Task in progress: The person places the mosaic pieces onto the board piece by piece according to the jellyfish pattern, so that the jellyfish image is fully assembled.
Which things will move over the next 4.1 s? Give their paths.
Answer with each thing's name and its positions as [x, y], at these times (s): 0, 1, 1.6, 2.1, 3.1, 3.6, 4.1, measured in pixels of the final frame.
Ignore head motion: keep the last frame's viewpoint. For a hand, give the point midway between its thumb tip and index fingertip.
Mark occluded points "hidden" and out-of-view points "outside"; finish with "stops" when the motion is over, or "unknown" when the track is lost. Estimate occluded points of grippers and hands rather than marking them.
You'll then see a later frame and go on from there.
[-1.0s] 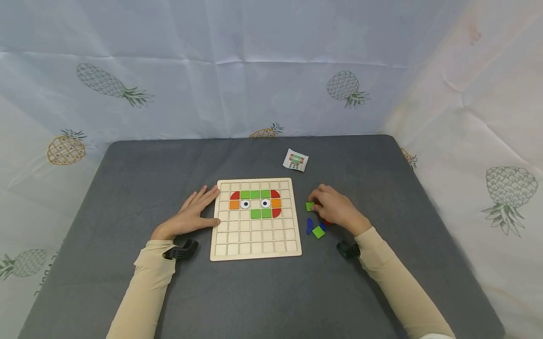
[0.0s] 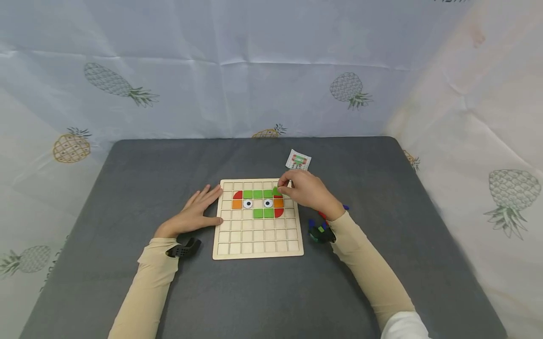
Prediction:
green square tile: [277, 190] [248, 212] stops
right hand: [278, 191] [246, 211] [248, 212] [251, 209] [321, 199] [320, 209] [317, 208]

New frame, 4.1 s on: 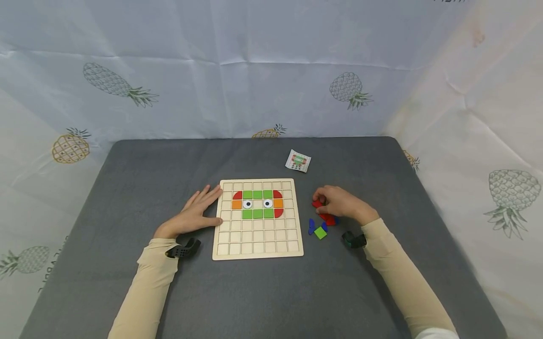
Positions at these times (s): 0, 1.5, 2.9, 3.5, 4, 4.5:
red quarter-circle tile: [317, 203] [276, 188] [236, 213] stops
right hand: [317, 208] [273, 195] [230, 216] [238, 211] [268, 193] [297, 196]

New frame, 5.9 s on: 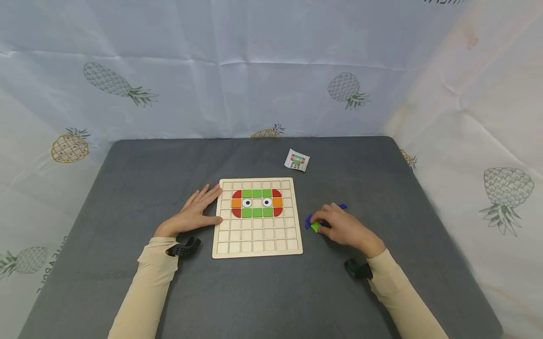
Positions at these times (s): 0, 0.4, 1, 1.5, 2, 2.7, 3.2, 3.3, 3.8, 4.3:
green square tile: [316, 227] [312, 221] [311, 220] [309, 210] [267, 203] [257, 222] stops
right hand: [315, 230] [312, 223] [309, 220] [308, 212] [261, 208] [253, 220] [254, 222] [254, 222] [254, 221] [267, 211]

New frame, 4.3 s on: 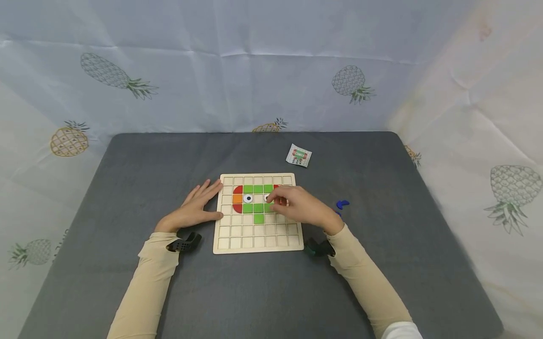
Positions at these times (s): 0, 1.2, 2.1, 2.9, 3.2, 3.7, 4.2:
red quarter-circle tile: hidden [327, 212] [327, 207] [304, 193] [289, 198] [274, 206] [269, 216]
right hand: [269, 207] [327, 209] [327, 210] [304, 195] [291, 199] [274, 209] [269, 217]

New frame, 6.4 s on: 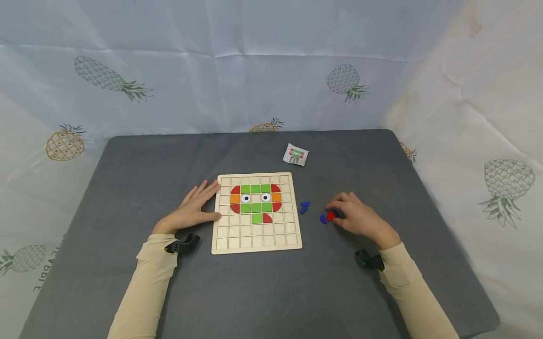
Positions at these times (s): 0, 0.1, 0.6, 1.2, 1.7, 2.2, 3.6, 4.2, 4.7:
red quarter-circle tile: [331, 217] [331, 216] [328, 212] [297, 200] [270, 201] [249, 211] [246, 219] stops
right hand: [331, 218] [332, 219] [330, 215] [298, 204] [268, 205] [246, 217] [243, 224] [243, 230] [265, 225]

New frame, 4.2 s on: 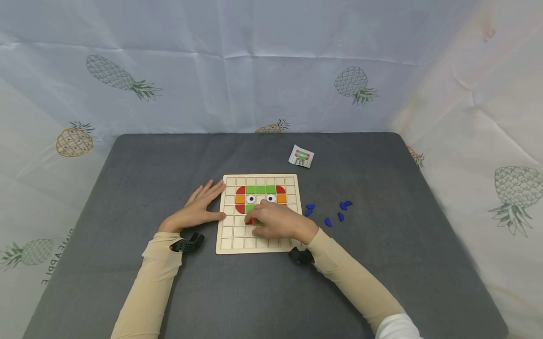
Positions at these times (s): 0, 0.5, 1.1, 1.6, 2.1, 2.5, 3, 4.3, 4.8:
blue semicircle tile: [311, 206] [311, 206] [311, 206] [311, 207] [311, 207] [291, 210] [273, 226] hidden [272, 229]
right hand: [248, 231] [270, 226] [303, 207] [312, 208] [311, 210] [293, 215] [273, 227] [272, 233] [293, 212]

